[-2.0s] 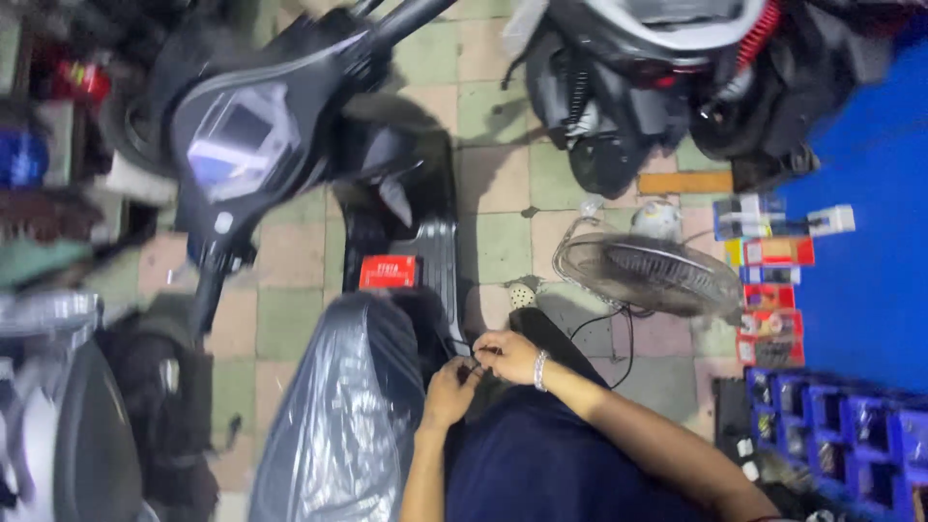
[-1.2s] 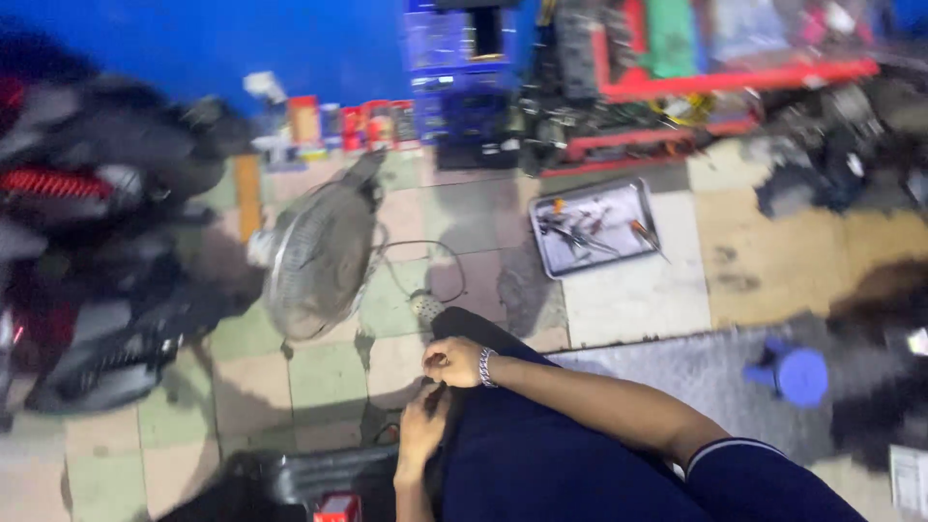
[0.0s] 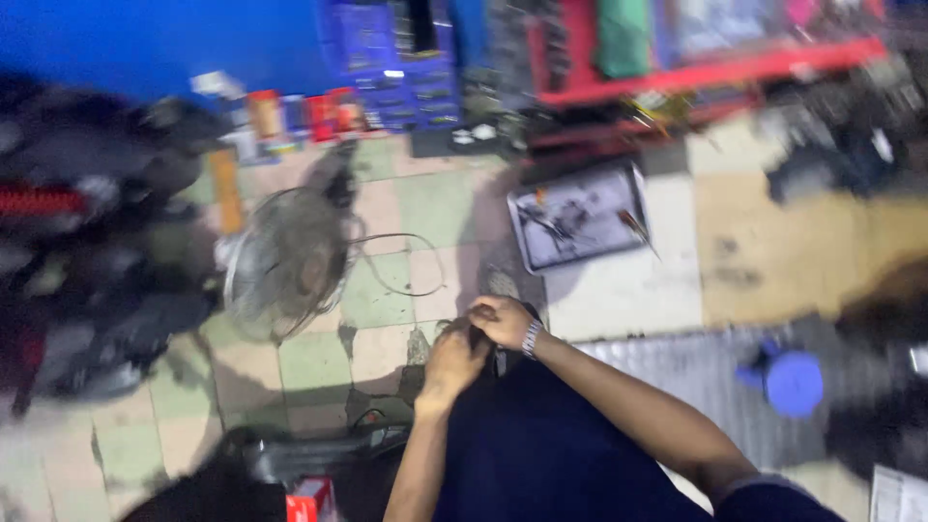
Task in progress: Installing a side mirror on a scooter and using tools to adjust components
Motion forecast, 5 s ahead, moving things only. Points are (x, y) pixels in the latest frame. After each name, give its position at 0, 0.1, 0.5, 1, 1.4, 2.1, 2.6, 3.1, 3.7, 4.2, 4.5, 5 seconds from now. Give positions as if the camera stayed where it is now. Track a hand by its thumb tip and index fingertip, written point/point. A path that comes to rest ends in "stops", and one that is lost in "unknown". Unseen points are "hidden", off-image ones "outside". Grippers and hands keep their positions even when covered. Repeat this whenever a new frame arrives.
small dark metal fastener: (477, 332) (461, 333) (416, 418) (512, 469) (483, 467) outside outside outside outside outside outside hidden
left hand: (488, 336)/(474, 328) (473, 340)/(460, 329) (414, 427)/(406, 425) (509, 461)/(518, 463) (485, 452)/(480, 452) outside outside outside outside outside outside outside
right hand: (466, 315)/(465, 304) (455, 318)/(452, 310) (420, 395)/(418, 391) (499, 467)/(498, 470) (469, 470)/(471, 472) (147, 521)/(157, 516) outside outside outside outside outside outside

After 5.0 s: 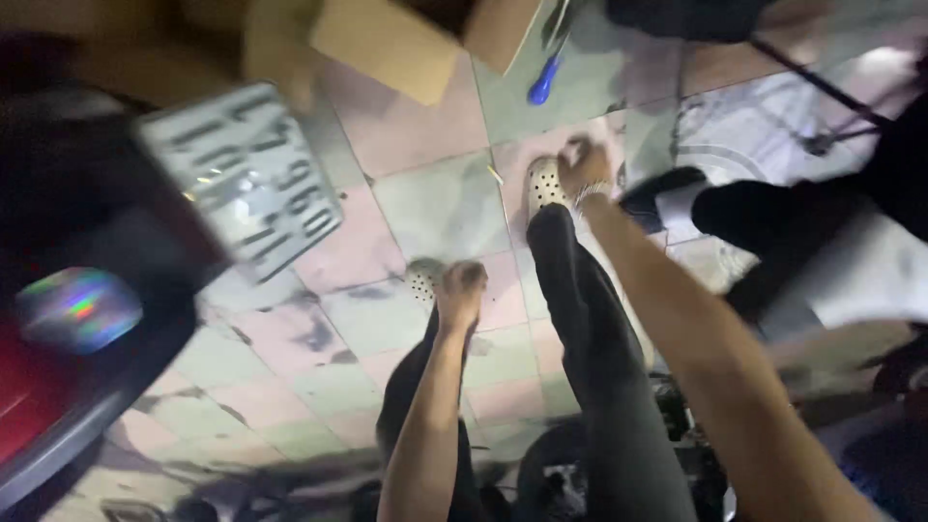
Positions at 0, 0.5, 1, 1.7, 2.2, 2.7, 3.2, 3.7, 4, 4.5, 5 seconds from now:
blue-handled screwdriver: (545, 78) (543, 155) (540, 235) outside outside outside outside outside outside outside outside
black-handled screwdriver with metal cap: (538, 88) (510, 132) (483, 174) outside outside outside outside outside outside outside outside
left hand: (473, 279)/(477, 278) (496, 165)/(493, 170) (496, 160)/(480, 157) outside outside outside outside outside outside outside outside
right hand: (559, 164)/(573, 155) (552, 62)/(572, 48) (559, 203)/(568, 208) outside outside outside outside outside outside outside outside

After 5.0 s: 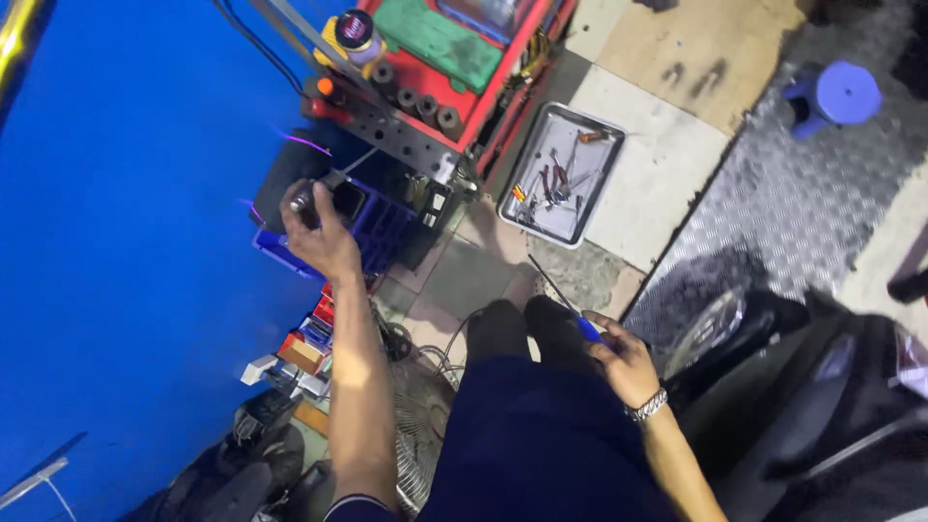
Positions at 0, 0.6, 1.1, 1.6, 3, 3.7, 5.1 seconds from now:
blue-handled screwdriver: (583, 325) (550, 205) (535, 180) (533, 182) (572, 174) (654, 158) (566, 167)
black-handled screwdriver with metal cap: (312, 196) (284, 110) (283, 106) (265, 103) (367, 129) hidden hidden
orange and black screwdriver: (592, 138) (592, 138) (592, 138) (592, 138) (592, 138) (592, 138) (319, 146)
left hand: (323, 186)/(305, 186) (292, 97)/(282, 104) (290, 94)/(282, 105) (270, 86)/(262, 97) (385, 133)/(362, 126) (604, 148)/(600, 148) (332, 115)/(317, 122)
right hand: (586, 342)/(587, 312) (553, 218)/(550, 193) (537, 195)/(537, 177) (536, 194)/(535, 178) (564, 177)/(569, 165) (654, 163)/(648, 162) (562, 174)/(560, 176)

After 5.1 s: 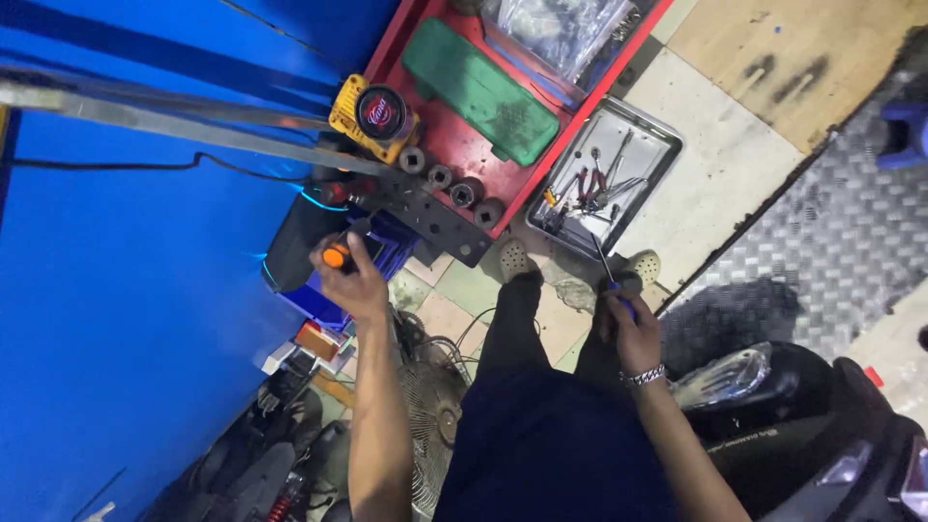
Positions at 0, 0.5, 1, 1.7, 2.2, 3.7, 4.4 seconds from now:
blue-handled screwdriver: (616, 290) (613, 311) (617, 303) (618, 306) (614, 302) (603, 292) (601, 291)
orange and black screwdriver: (336, 257) (335, 242) (333, 229) (345, 244) (337, 250) (357, 238) (303, 239)
left hand: (352, 239)/(334, 244) (354, 225)/(336, 230) (352, 216)/(326, 222) (366, 233)/(351, 243) (357, 235)/(338, 243) (371, 223)/(357, 225) (311, 214)/(312, 229)

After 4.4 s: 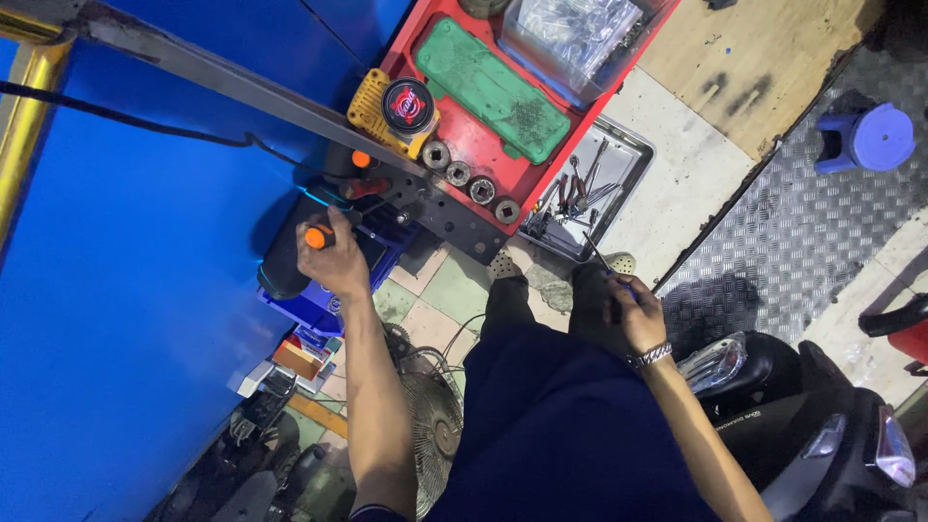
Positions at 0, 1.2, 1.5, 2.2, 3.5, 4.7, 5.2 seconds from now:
blue-handled screwdriver: (615, 280) (658, 276) (623, 243) (606, 230) (650, 294) (633, 302) (629, 299)
orange and black screwdriver: (318, 236) (391, 191) stops
small yellow and black screwdriver: (533, 201) (533, 201) (533, 201) (517, 211) (398, 246) (388, 207) (386, 208)
small yellow and black screwdriver: (530, 205) (530, 205) (530, 205) (512, 213) (391, 269) (387, 221) (387, 222)
thin black-handled screwdriver: hidden hidden hidden (602, 235) (618, 282) (610, 285) (606, 285)
left hand: (332, 207)/(331, 224) (574, 267)/(568, 271) (538, 244)/(534, 245) (520, 210)/(515, 214) (403, 246)/(392, 242) (400, 201)/(381, 200) (398, 204)/(384, 201)
right hand: (609, 284)/(604, 282) (639, 276)/(644, 274) (608, 242)/(613, 245) (601, 227)/(607, 226) (614, 283)/(630, 277) (603, 290)/(618, 283) (600, 288)/(615, 283)

